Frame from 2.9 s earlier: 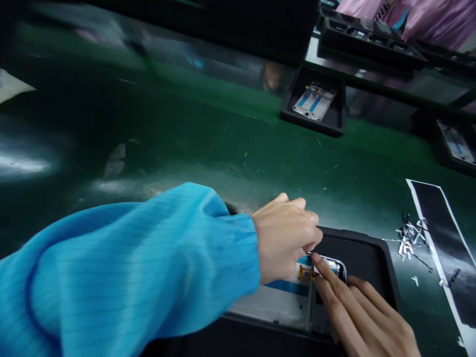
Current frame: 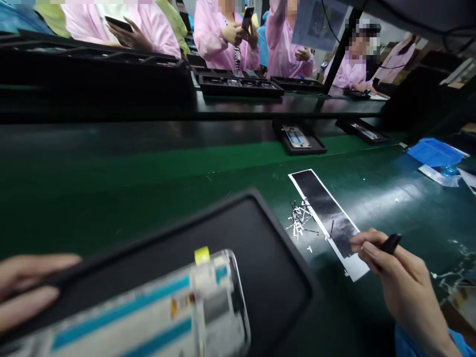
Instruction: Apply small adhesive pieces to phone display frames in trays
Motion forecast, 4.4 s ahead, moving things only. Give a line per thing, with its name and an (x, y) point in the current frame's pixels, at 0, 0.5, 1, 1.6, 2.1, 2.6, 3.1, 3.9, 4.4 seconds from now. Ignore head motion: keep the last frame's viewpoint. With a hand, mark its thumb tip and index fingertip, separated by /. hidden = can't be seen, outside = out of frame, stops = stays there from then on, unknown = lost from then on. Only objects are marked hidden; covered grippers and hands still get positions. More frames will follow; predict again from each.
black tray with phone display frame: hidden (259, 306) (294, 304) (294, 304) (294, 304) hidden hidden hidden hidden
black tweezers: (387, 247) (364, 235) (399, 249) (399, 257) (408, 271) (402, 246) (402, 247) (413, 256) (411, 257)
right hand: (361, 244)/(352, 242) (352, 236)/(351, 244) (384, 247)/(377, 248) (373, 259)/(373, 279) (380, 268)/(377, 279) (380, 246)/(375, 247) (375, 244)/(374, 247) (389, 253)/(386, 253) (382, 255)/(380, 255)

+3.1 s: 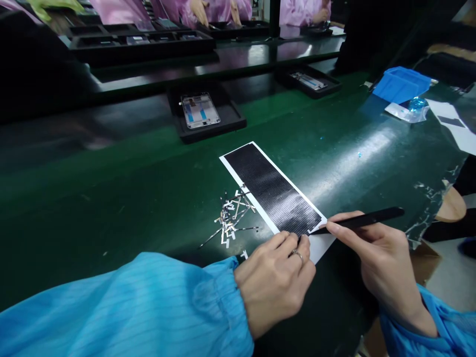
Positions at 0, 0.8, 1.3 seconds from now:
black tweezers: (358, 221) (368, 237) (366, 238)
left hand: (310, 261)/(306, 263) (295, 259)/(308, 265) (291, 259)/(312, 257)
right hand: (327, 225)/(327, 228) (339, 238)/(335, 240) (333, 241)/(330, 242)

